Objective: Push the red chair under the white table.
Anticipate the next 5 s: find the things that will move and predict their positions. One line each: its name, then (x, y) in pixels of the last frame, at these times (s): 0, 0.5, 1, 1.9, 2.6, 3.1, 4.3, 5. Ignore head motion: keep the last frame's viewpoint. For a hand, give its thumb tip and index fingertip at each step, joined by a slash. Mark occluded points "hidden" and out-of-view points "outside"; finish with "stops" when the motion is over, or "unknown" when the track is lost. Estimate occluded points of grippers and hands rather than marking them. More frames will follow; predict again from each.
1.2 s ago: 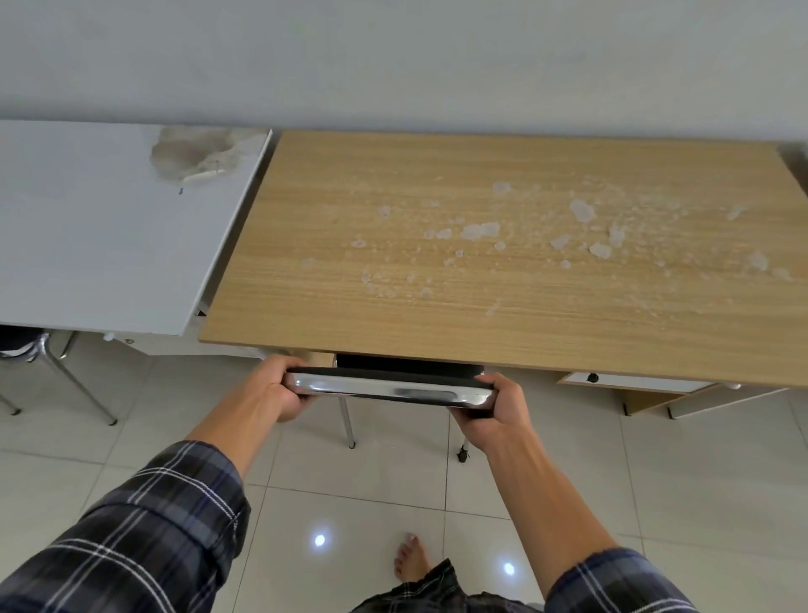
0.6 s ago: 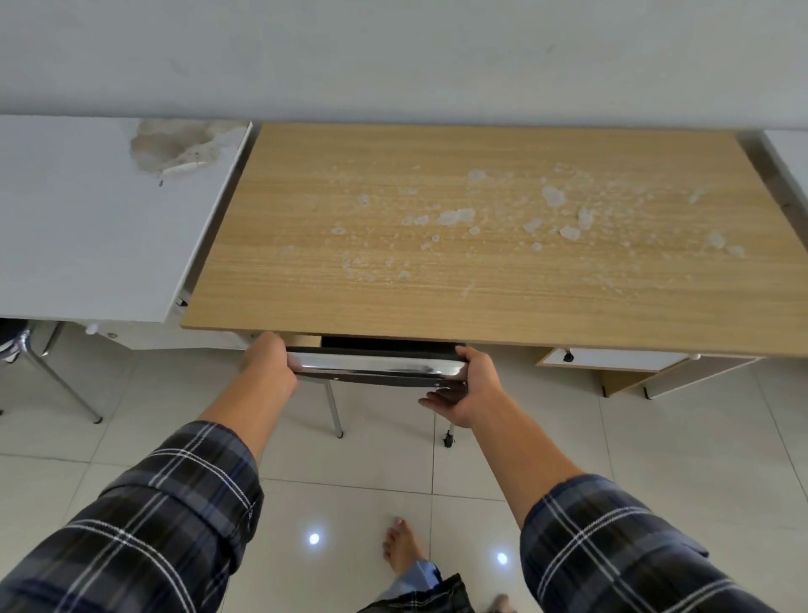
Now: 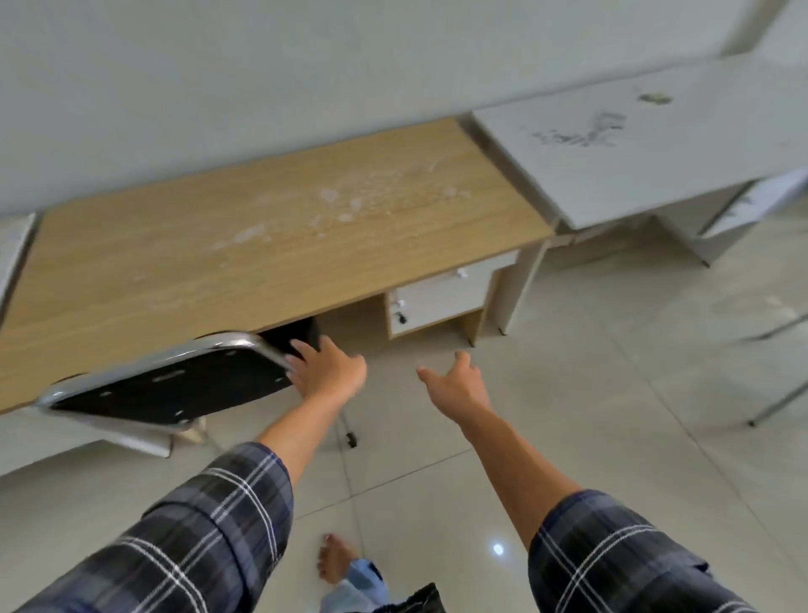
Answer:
red chair with chrome frame: hidden outside outside outside outside outside outside (745, 297)
left hand: (351, 357)/(318, 342) (807, 477)/(769, 410) outside outside outside outside outside outside
right hand: (421, 366)/(458, 354) outside outside outside outside outside outside outside

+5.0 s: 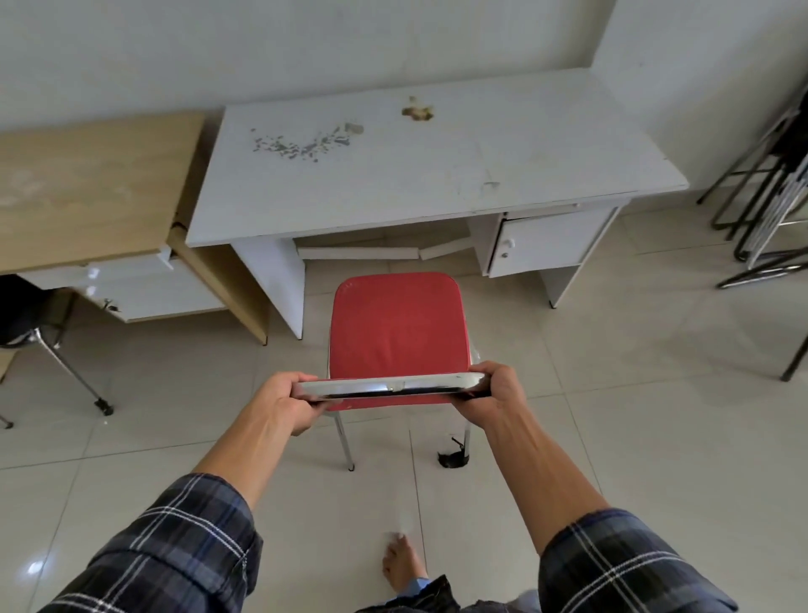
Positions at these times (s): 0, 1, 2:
red chair with chrome frame: (396, 350) (355, 289) (339, 278)
left hand: (322, 385)/(318, 384) (285, 246)/(283, 246) (255, 211)/(253, 219)
right hand: (462, 381)/(464, 371) (391, 235)/(392, 235) (368, 210)/(369, 216)

